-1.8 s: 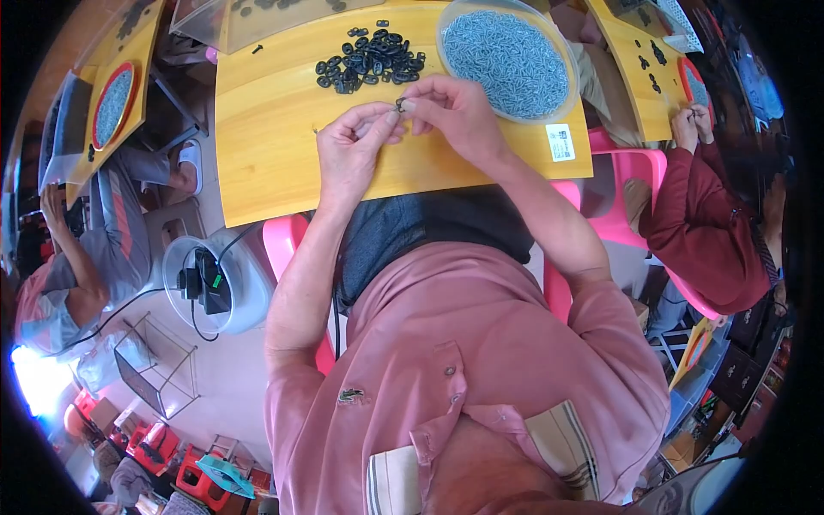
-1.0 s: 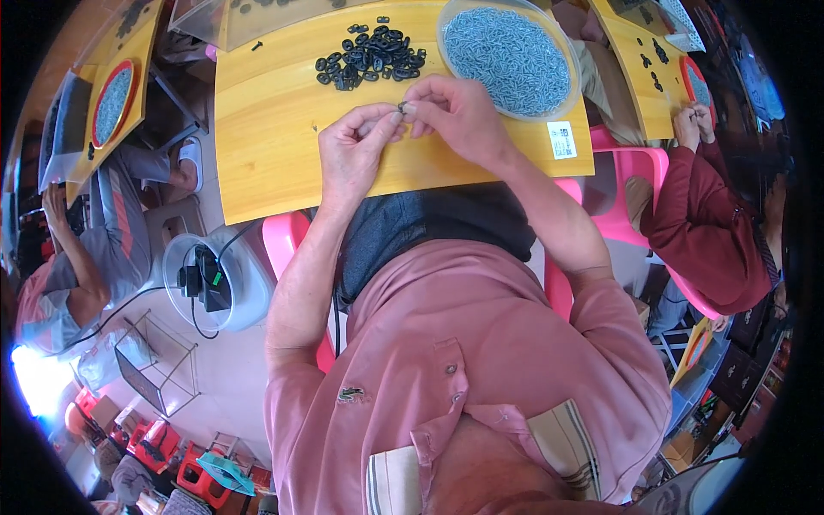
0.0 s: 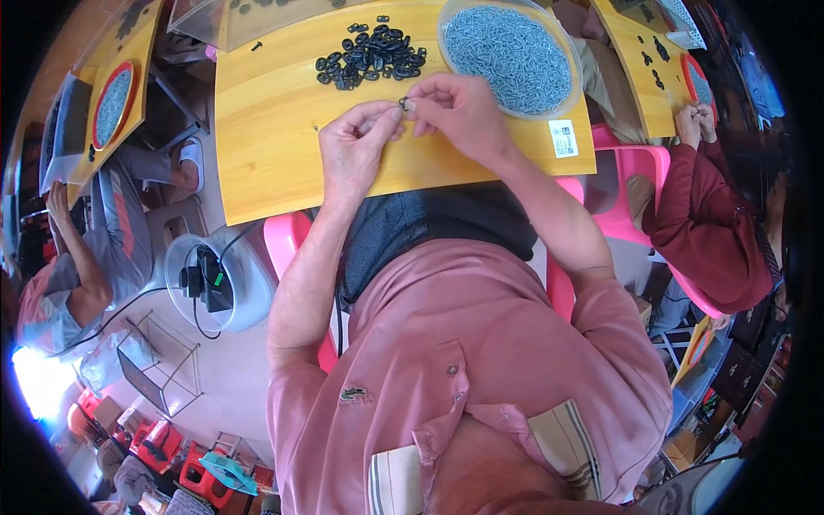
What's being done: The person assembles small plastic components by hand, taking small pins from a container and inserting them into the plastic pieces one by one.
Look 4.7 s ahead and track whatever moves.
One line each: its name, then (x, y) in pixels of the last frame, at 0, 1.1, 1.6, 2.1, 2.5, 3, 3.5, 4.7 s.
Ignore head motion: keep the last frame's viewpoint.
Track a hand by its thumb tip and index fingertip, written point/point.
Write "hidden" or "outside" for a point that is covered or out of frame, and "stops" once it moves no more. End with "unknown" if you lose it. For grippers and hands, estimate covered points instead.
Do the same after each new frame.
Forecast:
small black plastic base piece: (404, 103) (442, 71) (446, 71) (408, 111) (408, 111) (412, 108) (412, 110) (408, 121)
black oval plastic cover: hidden hidden (390, 84) (388, 119) (382, 113) (392, 118) (394, 118) (401, 123)
left hand: (394, 113)/(396, 107) (393, 90)/(389, 71) (399, 94)/(388, 80) (391, 124)/(384, 119) (385, 119)/(384, 103) (387, 121)/(386, 102) (389, 125)/(388, 107) (395, 128)/(395, 113)
right hand: (411, 105)/(410, 103) (448, 77)/(444, 72) (459, 73)/(453, 67) (416, 111)/(413, 111) (415, 110)/(411, 108) (422, 109)/(420, 111) (423, 112)/(421, 112) (415, 116)/(416, 123)

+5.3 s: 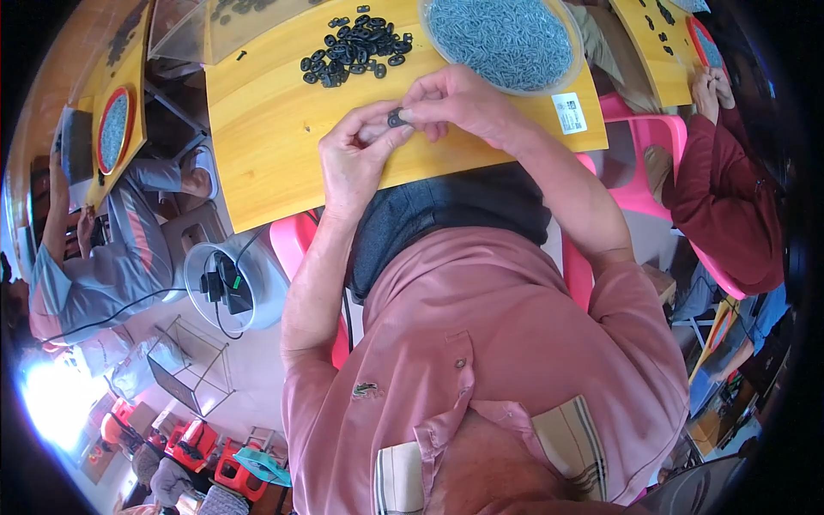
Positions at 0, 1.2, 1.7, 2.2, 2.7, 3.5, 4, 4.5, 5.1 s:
small black plastic base piece: hidden hidden hidden (351, 69) (345, 79) (370, 106) (377, 104) stops
left hand: (405, 130)/(395, 105) (400, 119)/(380, 85) (371, 105)/(370, 89) (331, 101)/(320, 85) (329, 95)/(318, 80) (365, 110)/(366, 101) (375, 110)/(374, 95) stops
right hand: (410, 114)/(409, 119) (417, 109)/(427, 113) (375, 26)/(369, 23) (357, 72)/(357, 62) (359, 76)/(357, 70) (408, 78)/(403, 75) (490, 40)/(496, 32) (497, 31)/(496, 24) (497, 25)/(495, 21)

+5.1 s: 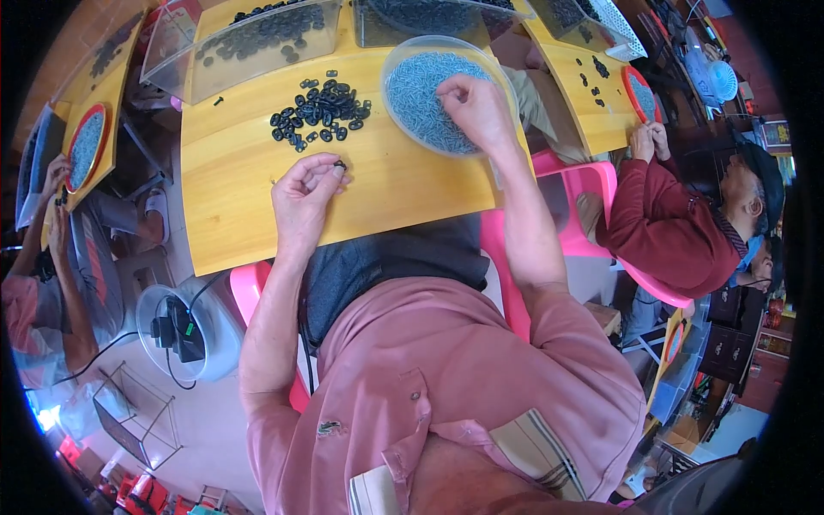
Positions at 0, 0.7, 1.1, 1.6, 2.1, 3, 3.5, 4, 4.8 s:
small metal pin: hidden hidden hidden (427, 111) (420, 98) (346, 160) (345, 161) (346, 160) hidden
right hand: (446, 95)/(444, 92) (442, 96)/(438, 93) (444, 107)/(439, 98) (439, 114)/(434, 105) (429, 95)/(422, 94) (351, 158)/(351, 157) (350, 157)/(352, 158) (355, 158)/(355, 150) (352, 167)/(352, 157)

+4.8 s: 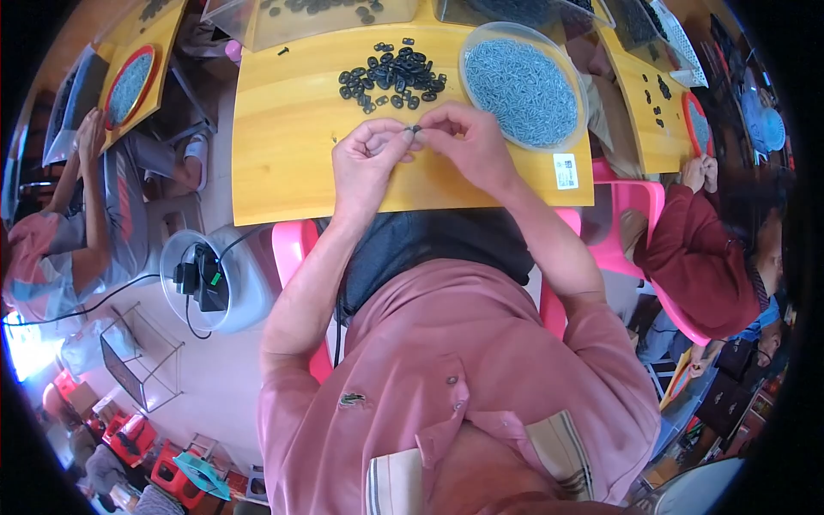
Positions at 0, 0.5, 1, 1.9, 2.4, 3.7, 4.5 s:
small black plastic base piece: (415, 129) (439, 107) (440, 109) (430, 122) (431, 131) (434, 133) (427, 137)
black oval plastic cover: hidden hidden (395, 100) (410, 130) (411, 134) (418, 137) (419, 137)
left hand: (407, 134)/(406, 127) (394, 120)/(383, 100) (397, 107)/(392, 95) (404, 132)/(406, 117) (406, 137)/(409, 121) (412, 139)/(416, 123) (413, 139)/(414, 124)
right hand: (421, 137)/(422, 127) (445, 109)/(440, 107) (447, 111)/(442, 108) (444, 125)/(440, 126) (444, 136)/(442, 132) (448, 137)/(444, 136) (444, 131)/(439, 140)

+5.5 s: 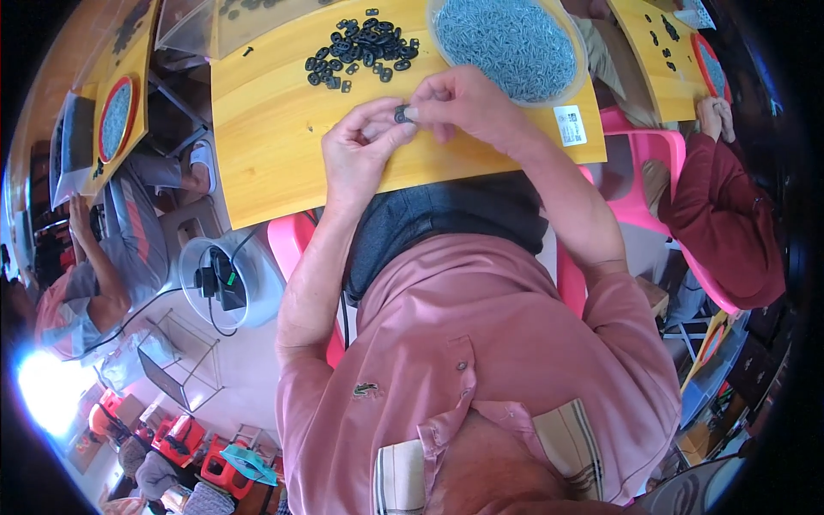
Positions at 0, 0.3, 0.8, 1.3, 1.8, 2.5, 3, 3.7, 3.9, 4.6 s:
small black plastic base piece: (403, 113) (405, 127) (404, 129) (396, 121) (400, 118) (399, 118) (399, 117) outside hidden hidden
black oval plastic cover: (402, 115) (404, 128) (402, 129) (394, 121) (399, 119) (398, 119) (398, 117) outside hidden hidden
small black plastic base piece: hidden hidden hidden hidden hidden hidden hidden hidden (342, 86) (391, 89)
left hand: (409, 128)/(401, 102) (418, 139)/(410, 112) (414, 136)/(405, 119) (403, 128)/(396, 114) (411, 128)/(397, 109) (409, 128)/(396, 106) (405, 126)/(398, 109) (363, 104)/(358, 88) (346, 99)/(342, 84) (369, 111)/(368, 95)
right hand: (412, 112)/(415, 119) (416, 123)/(425, 130) (413, 125)/(422, 132) (408, 123)/(411, 118) (408, 118)/(411, 121) (407, 116)/(411, 121) (405, 115)/(410, 120) outside (376, 23)/(371, 16) (399, 91)/(401, 80)

